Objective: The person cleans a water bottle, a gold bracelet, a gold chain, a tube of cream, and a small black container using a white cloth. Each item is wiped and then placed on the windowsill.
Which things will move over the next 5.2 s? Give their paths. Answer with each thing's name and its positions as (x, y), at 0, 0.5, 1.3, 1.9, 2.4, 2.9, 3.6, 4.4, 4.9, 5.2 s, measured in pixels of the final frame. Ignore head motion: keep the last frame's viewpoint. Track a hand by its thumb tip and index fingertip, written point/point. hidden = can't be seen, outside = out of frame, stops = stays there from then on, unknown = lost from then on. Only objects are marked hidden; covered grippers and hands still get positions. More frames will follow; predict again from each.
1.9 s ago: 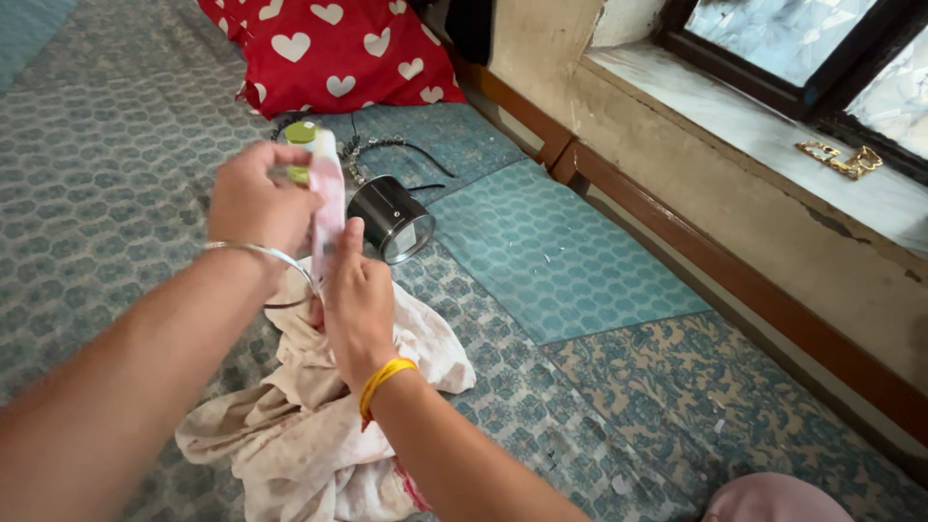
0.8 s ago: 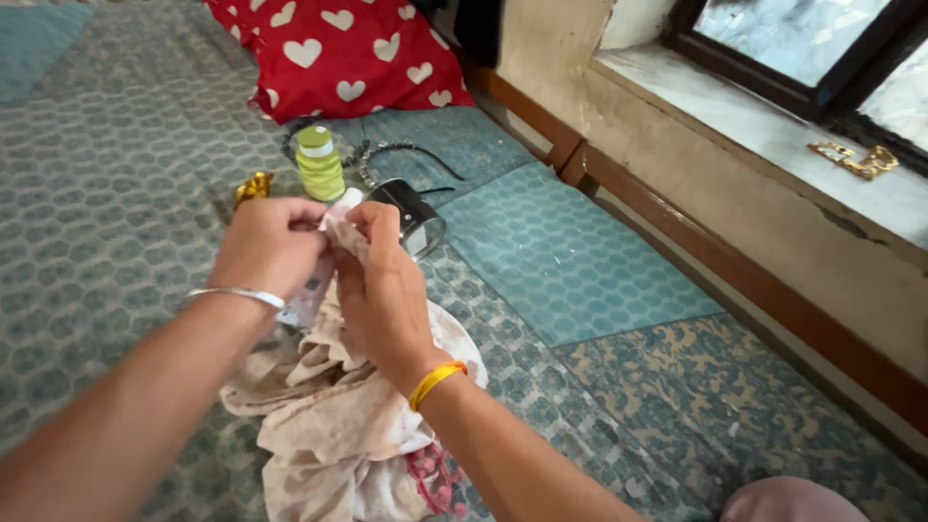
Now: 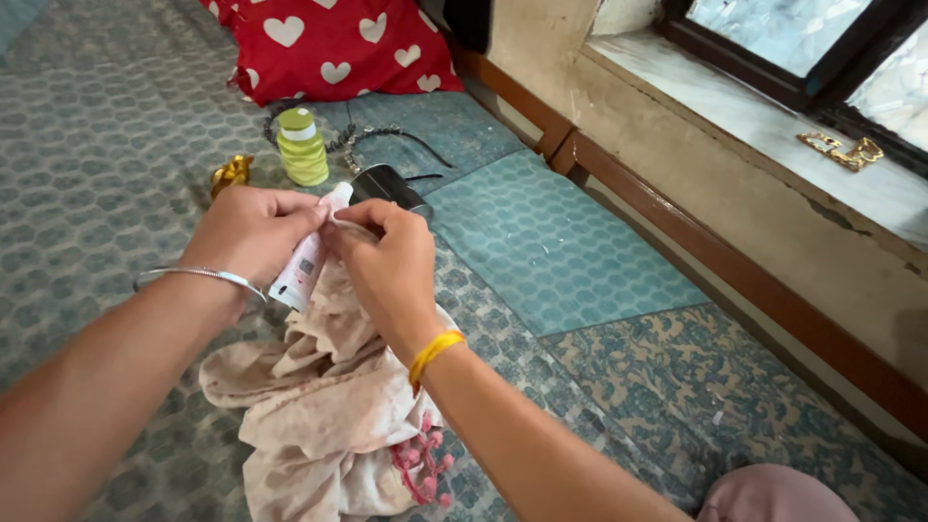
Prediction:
pink cream tube with white cap: (309, 255) (313, 253) (295, 286) (300, 290) (304, 294) (319, 288) (314, 219) (336, 135) (501, 87) (654, 54)
white floral cloth with pink tassels: (331, 394) (341, 380) (349, 383) (341, 375) (347, 384) (342, 397) (344, 397) (342, 369) (405, 291) hidden
left hand: (324, 210)/(334, 222) (323, 215)/(336, 220) (316, 247)/(335, 248) (338, 250)/(328, 252) (347, 238)/(335, 229) (345, 230)/(337, 225) (325, 173)/(305, 165) (306, 144)/(308, 163) (463, 121)/(450, 105) (609, 87)/(596, 77)
right hand: (338, 227)/(340, 221) (341, 209)/(354, 205) (358, 211)/(361, 230) (374, 192)/(358, 200) (374, 200)/(355, 216) (360, 220)/(345, 217) (354, 185)/(339, 212) (341, 148)/(341, 148) (487, 90)/(481, 92) (627, 59)/(617, 66)

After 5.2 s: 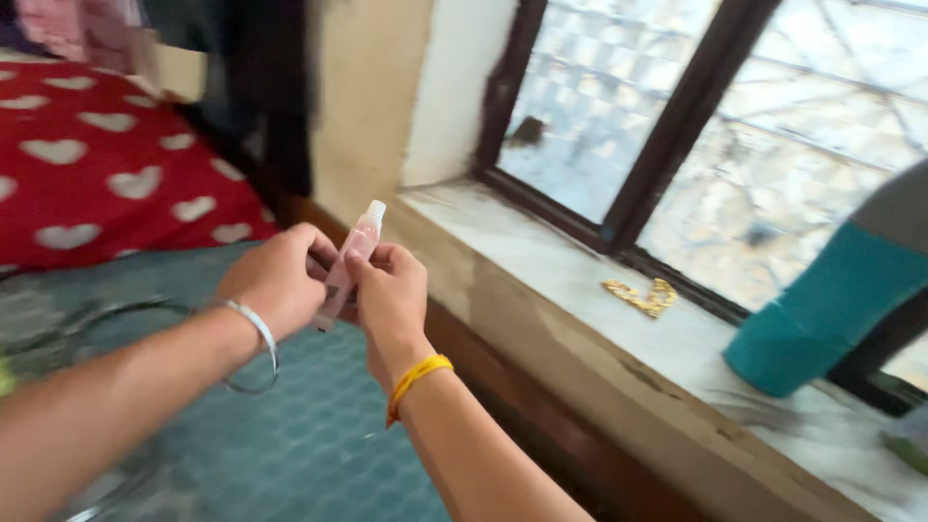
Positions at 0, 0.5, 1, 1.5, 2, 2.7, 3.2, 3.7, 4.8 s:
pink cream tube with white cap: (349, 264) (547, 210) (575, 234) (560, 237) (568, 234) (567, 233) (566, 236) (555, 247) (555, 247)
left hand: (338, 281)/(329, 268) (556, 225)/(545, 228) (572, 237)/(570, 237) (556, 240)/(561, 241) (560, 240)/(571, 225) (557, 240)/(554, 233) (553, 245)/(555, 234) (467, 264)/(482, 242) outside
right hand: (353, 253)/(350, 256) (542, 218)/(556, 218) (590, 245)/(600, 224) (582, 249)/(577, 244) (579, 252)/(578, 241) (576, 254)/(574, 236) (572, 255)/(574, 240) (514, 277)/(514, 249) outside/(84, 373)

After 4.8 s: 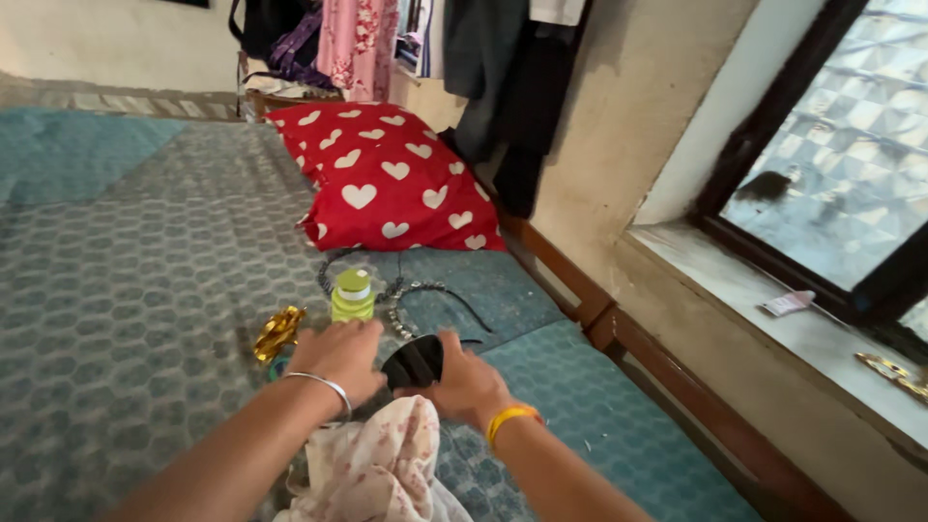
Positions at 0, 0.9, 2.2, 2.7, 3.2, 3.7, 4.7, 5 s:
white floral cloth with pink tassels: (374, 467) (377, 493) (447, 459) (430, 481) (449, 489) (453, 494) (436, 501) outside
small black round container: (415, 364) (278, 413) (342, 470) (331, 476) (333, 482) (335, 484) (326, 470) (309, 476)
left hand: (378, 375)/(371, 339) (300, 434)/(239, 348) (342, 519)/(340, 387) (325, 516)/(323, 389) outside/(330, 392) outside/(344, 397) (301, 512)/(326, 420) (314, 517)/(293, 412)
right hand: (399, 396)/(445, 330) (382, 479)/(401, 431) (364, 496)/(372, 434) outside/(326, 521) (350, 490)/(350, 444) (374, 508)/(351, 462) outside/(301, 506) outside/(349, 479)

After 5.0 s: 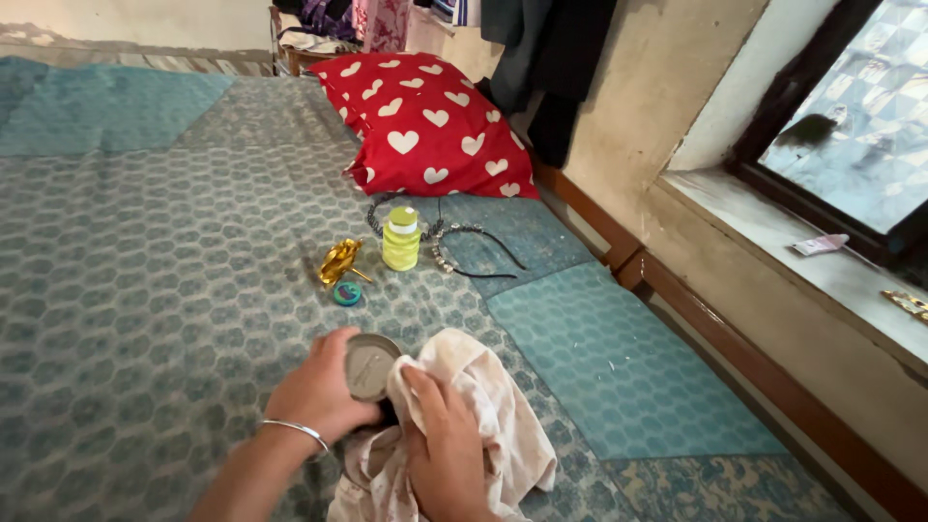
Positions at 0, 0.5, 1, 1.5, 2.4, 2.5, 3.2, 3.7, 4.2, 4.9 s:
white floral cloth with pink tassels: (467, 421) (479, 454) (482, 465) (413, 509) (409, 521) (413, 519) (444, 479) (436, 489) (431, 484) outside
small black round container: (370, 377) (356, 388) (368, 355) (392, 381) (387, 401) (408, 387) (364, 366) (393, 396) (360, 383) (374, 372)
left hand: (375, 410)/(354, 324) (382, 336)/(357, 361) (395, 324)/(359, 307) (354, 301)/(370, 325) (411, 419)/(348, 352) (413, 376)/(372, 370) (302, 354)/(416, 376) (356, 348)/(418, 376) (320, 334)/(397, 345) (384, 367)/(334, 387)
right hand: (410, 418)/(407, 375) (386, 398)/(415, 346) (377, 402)/(425, 337) (444, 336)/(392, 350) (454, 344)/(405, 342) (480, 362)/(424, 350) (418, 454)/(388, 404) (409, 440)/(393, 415) (376, 504)/(327, 435) (433, 332)/(446, 322)

